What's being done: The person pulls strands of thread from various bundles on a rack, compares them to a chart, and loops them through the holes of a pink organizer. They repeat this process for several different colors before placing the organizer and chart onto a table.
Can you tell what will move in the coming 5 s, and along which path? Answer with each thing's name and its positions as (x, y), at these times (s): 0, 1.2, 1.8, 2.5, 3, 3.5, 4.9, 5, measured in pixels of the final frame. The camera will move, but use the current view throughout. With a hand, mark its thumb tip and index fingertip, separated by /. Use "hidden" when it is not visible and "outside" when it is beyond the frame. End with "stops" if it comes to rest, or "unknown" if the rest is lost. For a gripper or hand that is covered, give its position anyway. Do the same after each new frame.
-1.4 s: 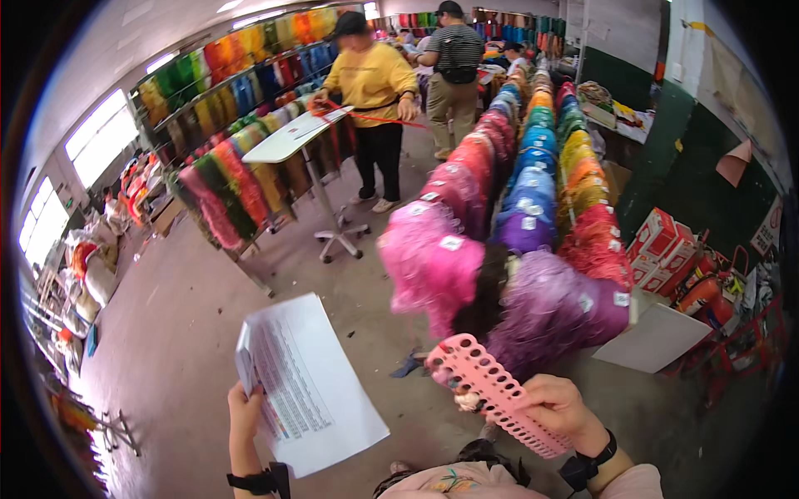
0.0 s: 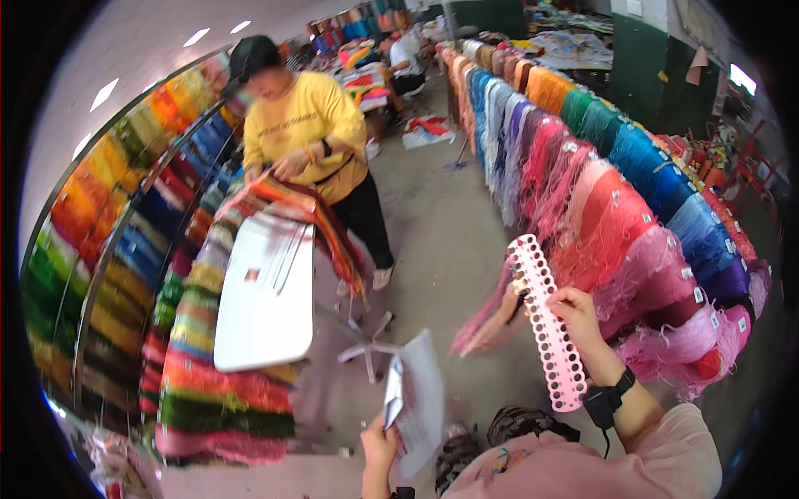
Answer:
white printed color chart: (416, 402) (433, 105) (446, 54) (486, 70) (472, 56) stops
pink thread organizer with threads: (546, 322) (480, 101) (487, 75) (517, 76) (490, 59) stops
left hand: (388, 427)/(389, 411) (415, 101)/(416, 101) (431, 42)/(434, 42) (474, 46)/(478, 49) (447, 64)/(451, 62) (459, 74)/(464, 73) (387, 123)/(390, 125) (376, 124)/(378, 128)
right hand: (552, 307)/(550, 304) (486, 104)/(484, 101) (490, 77)/(490, 77) (521, 75)/(525, 74) (468, 69)/(470, 71) (464, 70)/(464, 70) (459, 78)/(460, 78) (462, 78)/(463, 78)

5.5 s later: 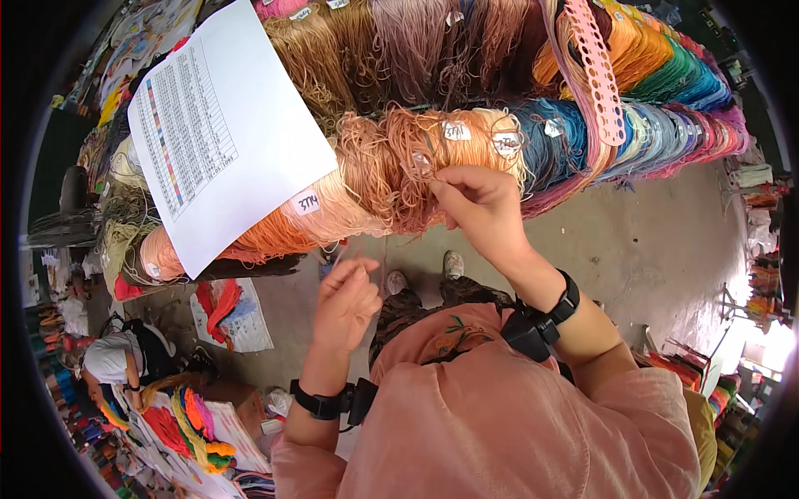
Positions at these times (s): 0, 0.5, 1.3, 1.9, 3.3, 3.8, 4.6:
peach-brown thread strands: (406, 212) (439, 222) (448, 207) (445, 211) (406, 203) (363, 255) hidden
left hand: (358, 272)/(373, 265) (410, 243)/(429, 241) (422, 210)/(429, 207) (435, 226)/(440, 217) (402, 226)/(412, 221) (332, 304)/(346, 309) (241, 402)/(244, 404)
right hand: (436, 190)/(432, 192) (482, 203)/(472, 208) (479, 215)/(472, 216) (474, 220)/(467, 221) (504, 198)/(500, 190) (396, 168)/(364, 127) (422, 157)/(377, 116)

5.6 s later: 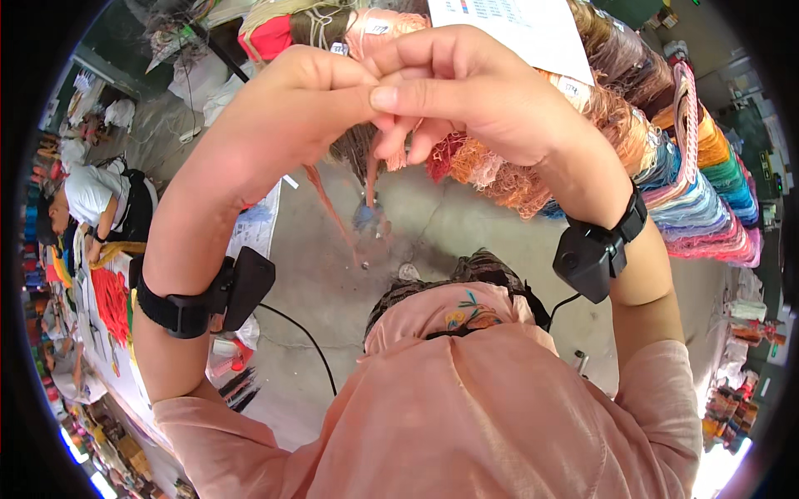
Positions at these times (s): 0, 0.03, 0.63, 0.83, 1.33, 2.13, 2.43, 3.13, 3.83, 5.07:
pink thread organizer with threads: (688, 122) (688, 122) (688, 122) (688, 122) (688, 122) (693, 137) (693, 139) (700, 146) (694, 146) (689, 141)
peach-brown thread strands: (343, 162) (347, 159) (446, 153) (522, 149) (675, 161) (684, 141) (655, 134) (648, 132) (643, 122) (643, 116)
left hand: (387, 93)/(375, 131) (398, 94)/(382, 133) (496, 113)/(487, 134) (571, 140)/(557, 155) (675, 177)/(668, 190) (677, 126)/(679, 130) (676, 130)/(677, 132) (680, 134)/(682, 137) (670, 116)/(670, 119) (569, 51)/(587, 73)
right hand: (382, 98)/(373, 111) (386, 93)/(377, 106) (547, 142)/(529, 120) (605, 154)/(597, 161) (767, 174)/(765, 171) (691, 140)/(691, 134) (684, 151)/(691, 134) (690, 151)/(695, 144) (684, 152)/(689, 138) (676, 151)/(682, 135)

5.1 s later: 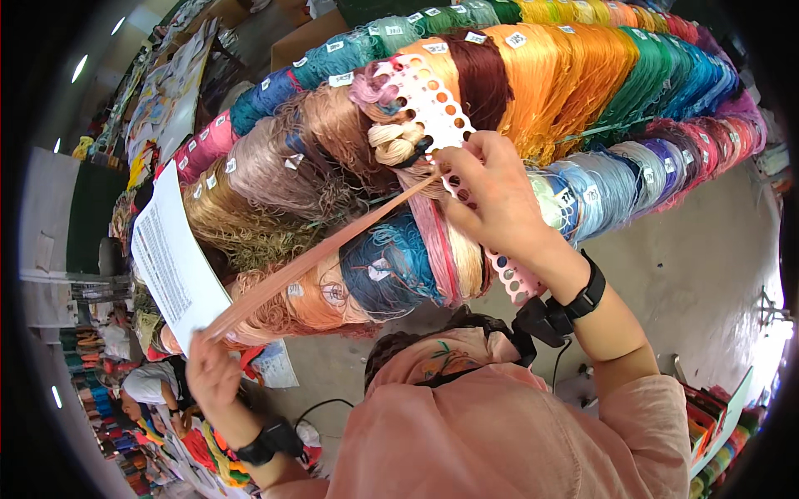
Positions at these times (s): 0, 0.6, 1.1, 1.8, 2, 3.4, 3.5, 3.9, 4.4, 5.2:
white printed color chart: (177, 259) (177, 259) (180, 272) (186, 265) (188, 265) (174, 287) (176, 288) (168, 295) (167, 300) (161, 295)
pink thread organizer with threads: (459, 168) (455, 146) (473, 108) (502, 117) (497, 116) (324, 161) (343, 193) stops
peach-brown thread strands: (322, 252) (327, 287) stops
left hand: (194, 332)/(202, 352) (203, 377)/(207, 371) (172, 313)/(166, 303) (180, 307)/(171, 297) (179, 307)/(172, 296) (152, 317)/(139, 303) (154, 320)/(141, 306) (165, 347)/(149, 333) (148, 327)/(136, 316) (126, 358)/(123, 348)
right hand: (458, 196)/(451, 160) (519, 202)/(524, 153) (537, 186)/(523, 159) (545, 195)/(537, 166) (543, 198)/(537, 168) (357, 197)/(343, 168) (237, 257)/(235, 247) (183, 244)/(185, 241) (186, 236)/(184, 233) (170, 218)/(171, 223)

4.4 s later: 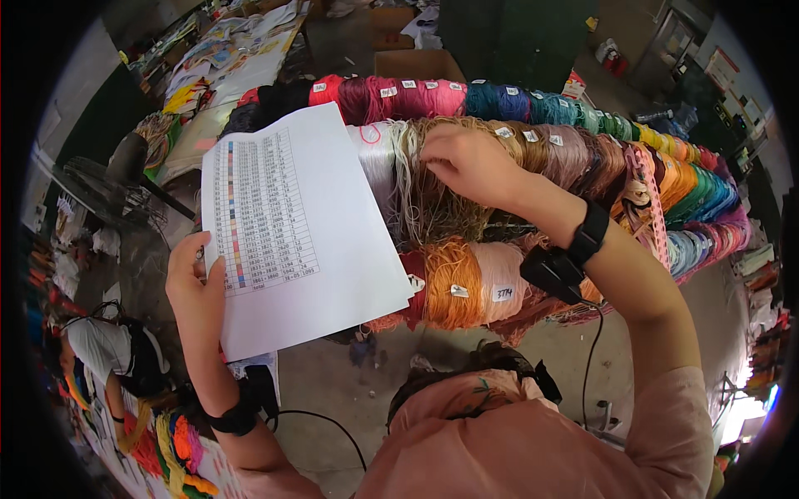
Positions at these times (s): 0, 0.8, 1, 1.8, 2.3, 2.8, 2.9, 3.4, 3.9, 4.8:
pink thread organizer with threads: (653, 210) (653, 210) (653, 210) (653, 210) (653, 210) (653, 210) (653, 210) (667, 220) (661, 222) (656, 221)
white thread strand: (406, 175) (424, 163) (425, 144) (412, 156) (488, 80) (750, 191) (728, 214) (596, 238) (589, 233) (645, 232)
left hand: (215, 265)/(202, 236) (221, 295)/(224, 267) (340, 206)/(359, 204) (413, 134)/(424, 141) (365, 156)/(354, 156) (404, 159)/(392, 164) (526, 169)/(518, 181) (642, 242)/(638, 240) (640, 230)/(641, 234) (471, 267)/(477, 257)
right hand: (440, 164)/(433, 159) (432, 130)/(433, 135) (448, 127)/(441, 130) (448, 144)/(443, 148) (597, 63)/(583, 56) unknown

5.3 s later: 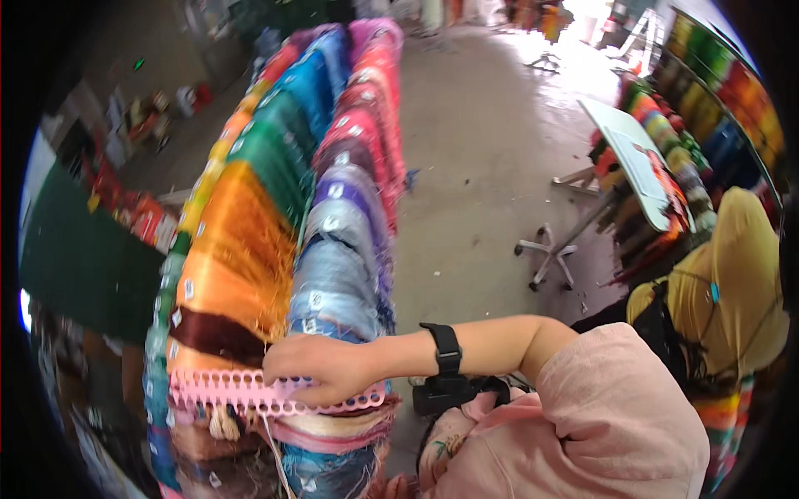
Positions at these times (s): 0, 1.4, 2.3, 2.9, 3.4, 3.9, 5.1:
pink thread organizer with threads: (275, 392) hidden hidden hidden hidden hidden (562, 129)
left hand: (383, 486)/(381, 477) (526, 139)/(526, 144) (588, 122)/(588, 123) (586, 122)/(585, 124) (583, 123)/(582, 124) (588, 121)/(588, 123) (629, 151)/(622, 160)
right hand: (298, 397)/(272, 383) (619, 140)/(618, 142) (767, 155)/(766, 154) unknown

